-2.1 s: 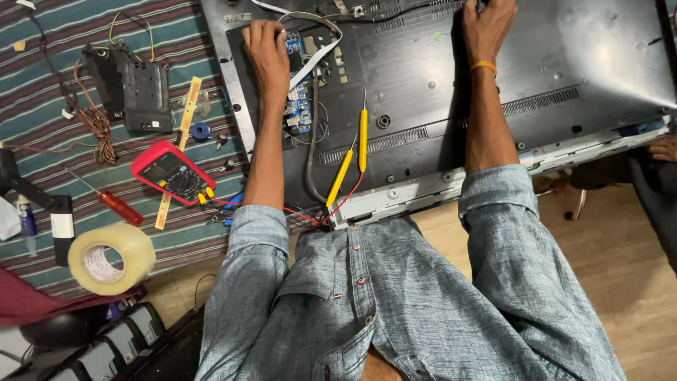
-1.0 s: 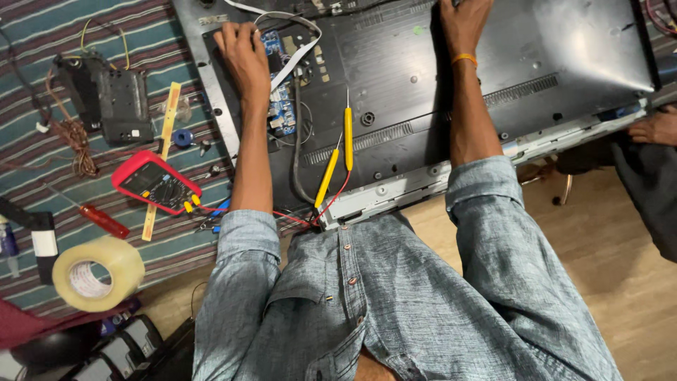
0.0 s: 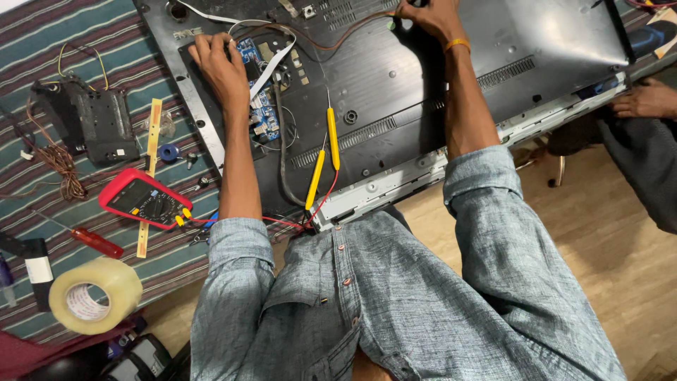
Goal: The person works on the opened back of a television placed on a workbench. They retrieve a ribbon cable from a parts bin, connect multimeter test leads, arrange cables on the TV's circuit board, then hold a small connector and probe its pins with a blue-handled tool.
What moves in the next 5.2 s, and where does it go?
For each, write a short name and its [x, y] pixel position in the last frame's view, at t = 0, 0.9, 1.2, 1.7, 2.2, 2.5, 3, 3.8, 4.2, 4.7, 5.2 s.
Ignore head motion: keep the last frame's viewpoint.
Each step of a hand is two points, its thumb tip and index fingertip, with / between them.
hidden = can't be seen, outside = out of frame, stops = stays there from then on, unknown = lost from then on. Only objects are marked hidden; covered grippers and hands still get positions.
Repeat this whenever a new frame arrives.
multicolored ribbon cable with white connectors: hidden [336, 48] [336, 48] [338, 35] [349, 38] [344, 42] [377, 13] [497, 224] [527, 262] [493, 217] [296, 159]
left hand: [233, 43]/[229, 38] [233, 44]/[228, 40] [232, 42]/[229, 38] [233, 33]/[229, 29] [221, 88]/[219, 83] [248, 175]/[249, 168] [321, 185]/[321, 176] [484, 245]/[481, 237] [508, 280]/[508, 279] [419, 250]/[423, 253] [283, 139]/[302, 124]

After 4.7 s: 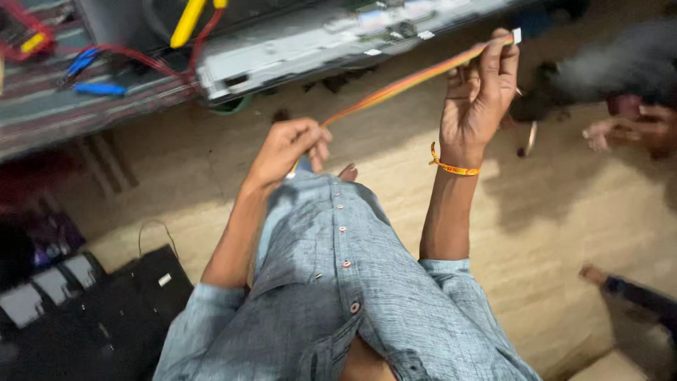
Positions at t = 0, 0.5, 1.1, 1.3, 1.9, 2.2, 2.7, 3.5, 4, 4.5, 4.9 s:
multicolored ribbon cable with white connectors: [397, 88] outside outside outside outside outside outside outside outside outside outside
left hand: [317, 128]/[325, 138] outside outside outside outside outside outside outside [205, 17]/[213, 25] [194, 13]/[208, 20] [201, 32]/[208, 37]
right hand: [495, 49]/[498, 35] outside outside outside outside outside outside outside outside/[225, 6] outside/[237, 23] [206, 7]/[224, 24]

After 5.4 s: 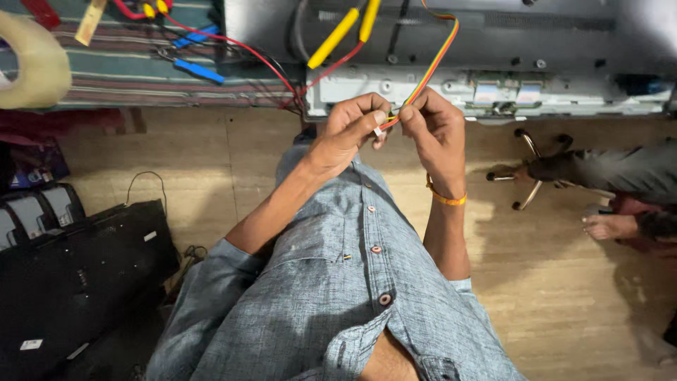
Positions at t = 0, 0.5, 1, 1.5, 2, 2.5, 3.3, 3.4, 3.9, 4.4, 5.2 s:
multicolored ribbon cable with white connectors: [438, 60] [417, 130] [172, 125] [81, 96] [7, 146] [183, 91] [482, 191] [494, 187] [535, 157] [559, 150] [488, 189]
left hand: [383, 116]/[388, 120] [392, 196]/[391, 189] [214, 170]/[215, 165] [99, 143]/[100, 127] [65, 152]/[64, 147] [224, 145]/[224, 129] [469, 221]/[464, 219] [478, 216]/[472, 214] [523, 179]/[519, 181] [552, 172]/[543, 176] [485, 217]/[487, 217]
right hand: [404, 108]/[410, 121] [399, 182]/[413, 175] [275, 136]/[276, 132] [134, 85]/[137, 85] [136, 111]/[135, 102] [244, 106]/[240, 106] [463, 238]/[469, 222] [471, 233]/[476, 219] [521, 196]/[532, 185] [626, 158]/[631, 146] [436, 133]/[439, 121]

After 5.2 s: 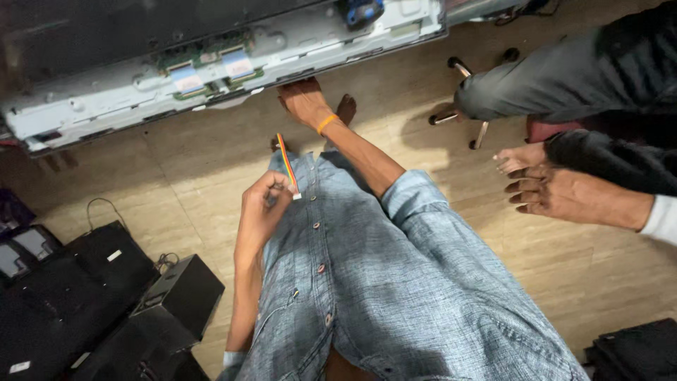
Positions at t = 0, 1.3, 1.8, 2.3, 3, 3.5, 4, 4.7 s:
multicolored ribbon cable with white connectors: [286, 159] [193, 224] [192, 233] [164, 244] [206, 243] [213, 225] [216, 220] [208, 182]
wooden drawer with gray front and pink lining: hidden [260, 138] [265, 159] [265, 159] [265, 159] [265, 159] [265, 159] [260, 125]
syringe with yellowish paste: hidden hidden [303, 123] [314, 117] [300, 128] [315, 119] [313, 109] [308, 94]
left hand: [291, 190]/[290, 189] [211, 236]/[215, 232] [211, 246]/[218, 240] [193, 248]/[193, 246] [214, 244]/[208, 245] [216, 225]/[214, 229] [218, 223]/[218, 225] [214, 182]/[213, 186]
right hand: [281, 100]/[281, 86] [284, 187]/[291, 182] [317, 112]/[315, 110] [319, 128]/[311, 120] [290, 148]/[288, 143] [325, 127]/[329, 121] [326, 122]/[325, 123] [302, 143]/[304, 136]

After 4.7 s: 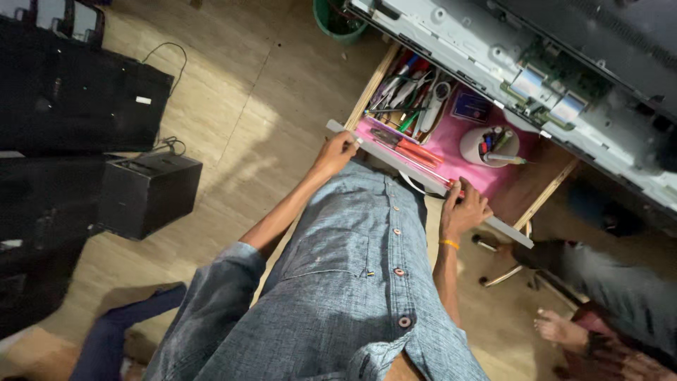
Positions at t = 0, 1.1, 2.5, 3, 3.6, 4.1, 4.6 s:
multicolored ribbon cable with white connectors: [354, 139] [329, 28] outside outside [332, 17] [406, 148] [425, 180]
wooden drawer with gray front and pink lining: [450, 143] [479, 109] stops
blue-handled craft knife: hidden hidden outside outside outside [488, 204] [478, 248]
left hand: [360, 143]/[353, 144] [329, 30]/[326, 40] outside outside outside [416, 131]/[434, 118] [431, 174]/[447, 159]
right hand: [458, 182]/[461, 179] [583, 7]/[580, 7] outside unknown

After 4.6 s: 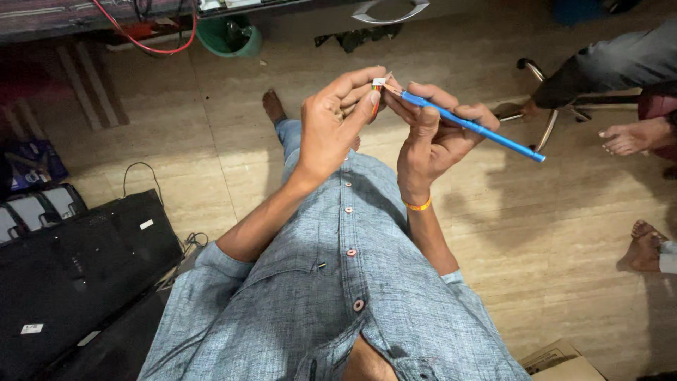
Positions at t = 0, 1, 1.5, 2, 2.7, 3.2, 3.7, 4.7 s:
multicolored ribbon cable with white connectors: [376, 104] [362, 129] [365, 132] [380, 128] [394, 112] [381, 112] [404, 110] [400, 104]
blue-handled craft knife: [468, 124] [455, 106] [478, 132] [421, 133] [396, 131] [384, 129] [425, 125] [421, 146]
left hand: [375, 94]/[379, 69] [369, 107]/[378, 90] [368, 105]/[375, 89] [382, 116]/[389, 101] [385, 108]/[389, 94] [378, 102]/[384, 96] [394, 100]/[405, 94] [385, 90]/[398, 82]
right hand: [429, 107]/[456, 108] [428, 107]/[446, 93] [464, 123]/[467, 111] [390, 119]/[409, 125] [379, 127]/[394, 118] [374, 124]/[394, 119] [404, 115]/[423, 114] [397, 122]/[421, 134]

